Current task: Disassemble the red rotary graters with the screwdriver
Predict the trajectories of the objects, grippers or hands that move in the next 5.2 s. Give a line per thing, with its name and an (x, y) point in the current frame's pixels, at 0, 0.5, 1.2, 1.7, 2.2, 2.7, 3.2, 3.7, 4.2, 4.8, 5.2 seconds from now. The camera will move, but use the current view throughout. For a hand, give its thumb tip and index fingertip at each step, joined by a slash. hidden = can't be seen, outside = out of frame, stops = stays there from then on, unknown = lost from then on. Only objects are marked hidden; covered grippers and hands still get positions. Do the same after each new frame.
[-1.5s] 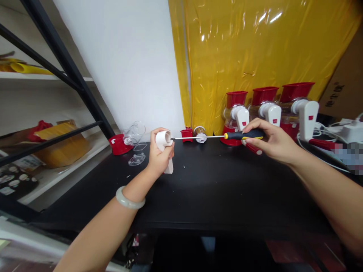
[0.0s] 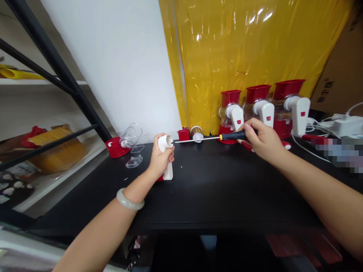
black and yellow screwdriver: (217, 138) (218, 135) (219, 136) (219, 135) (223, 133) (219, 136) stops
right hand: (243, 127)/(241, 134) (242, 130)/(241, 127) (247, 123)/(243, 134) (243, 126)/(240, 128) (254, 119)/(247, 117) (244, 125)/(240, 124) (251, 119)/(243, 127) (241, 128)/(241, 123) (244, 127)/(240, 127) (240, 129)/(242, 125) (239, 130)/(244, 123)

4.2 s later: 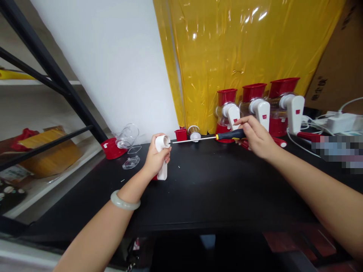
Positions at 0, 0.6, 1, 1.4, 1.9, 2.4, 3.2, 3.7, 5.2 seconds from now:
right hand: (241, 125)/(236, 126) (236, 128)/(239, 124) (236, 129)/(240, 121) (239, 126)/(235, 127) (233, 133)/(237, 124) (237, 127)/(236, 129) (242, 123)/(240, 121) (234, 133)/(238, 121) (236, 126)/(239, 126)

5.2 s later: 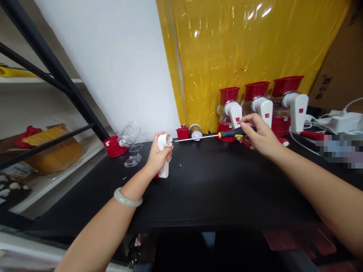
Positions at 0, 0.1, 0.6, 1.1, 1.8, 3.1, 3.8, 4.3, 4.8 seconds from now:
right hand: (239, 125)/(241, 125) (238, 126)/(242, 123) (248, 120)/(241, 124) (252, 120)/(243, 123) (247, 124)/(245, 121) (248, 119)/(241, 124) (240, 128)/(243, 122) (241, 124)/(245, 122) (246, 120)/(242, 125)

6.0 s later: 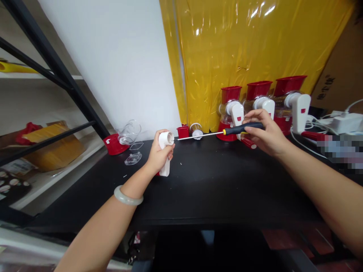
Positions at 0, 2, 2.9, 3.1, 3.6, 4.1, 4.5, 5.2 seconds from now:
black and yellow screwdriver: (221, 132) hidden (221, 132) (223, 129) (220, 136) (233, 151) (235, 154) (236, 153)
white crank handle with red grip: (166, 153) (165, 153) (166, 154) (166, 154) (165, 154) (165, 158) (165, 159) (173, 165)
left hand: (177, 146)/(168, 134) (176, 146)/(168, 135) (177, 147)/(170, 135) (178, 147)/(171, 135) (176, 150)/(176, 139) (175, 156)/(180, 146) (175, 159)/(179, 149) (183, 166)/(189, 156)

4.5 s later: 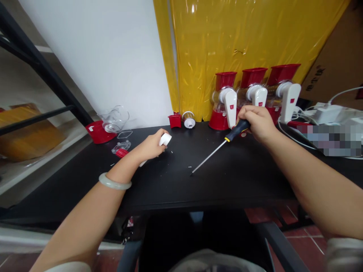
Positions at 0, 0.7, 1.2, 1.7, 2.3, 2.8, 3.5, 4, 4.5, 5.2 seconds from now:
black and yellow screwdriver: (225, 142) (226, 141) (230, 137) (229, 135) (228, 137) (227, 136) (226, 137) (226, 137) (217, 114) (209, 128)
white crank handle with red grip: (155, 148) (163, 154) (169, 156) (176, 159) (164, 149) (154, 151) (162, 152) (164, 151) (149, 138) (159, 134)
small silver screw: (189, 167) (189, 167) (189, 167) hidden hidden (172, 154) (176, 154) stops
left hand: (165, 148)/(169, 138) (173, 155)/(179, 145) (184, 161)/(187, 148) (187, 160)/(192, 150) (175, 148)/(177, 138) (167, 151)/(169, 141) (174, 153)/(176, 143) (177, 151)/(178, 141) (160, 129)/(154, 115) (164, 129)/(160, 118)
right hand: (238, 116)/(240, 121) (239, 114)/(242, 120) (247, 112)/(246, 117) (248, 111)/(247, 115) (246, 112)/(245, 116) (245, 112)/(245, 117) (244, 113)/(244, 117) (244, 113)/(244, 118) (254, 104)/(249, 110) (249, 118)/(240, 121)

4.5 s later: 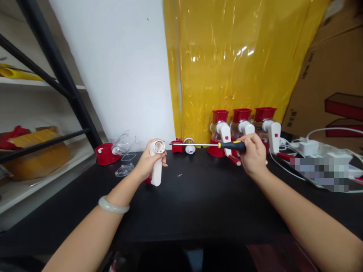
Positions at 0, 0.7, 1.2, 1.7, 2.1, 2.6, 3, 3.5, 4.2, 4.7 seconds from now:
black and yellow screwdriver: (215, 145) (209, 157) (210, 154) (205, 159) (202, 163) (203, 169) (205, 169) (209, 170) hidden hidden
white crank handle with red grip: (157, 162) (165, 159) (161, 163) (163, 166) (165, 168) (164, 166) (167, 154) (168, 160) (150, 154) (162, 161)
white crank cover plate: hidden hidden hidden hidden hidden hidden hidden (177, 165) (180, 152) (185, 154)
left hand: (166, 155)/(162, 143) (170, 155)/(167, 145) (169, 156)/(165, 149) (175, 160)/(172, 154) (176, 161)/(175, 158) (170, 155)/(171, 152) (174, 147)/(175, 144) (175, 157)/(173, 147) (155, 149)/(153, 139) (156, 139)/(167, 148)
right hand: (245, 139)/(241, 143) (241, 150)/(235, 151) (231, 146)/(230, 149) (219, 154)/(220, 156) (211, 170)/(212, 163) (213, 173)/(215, 170) (182, 149)/(183, 155) (174, 150)/(174, 155) (185, 143)/(187, 152) (183, 152)/(185, 156)

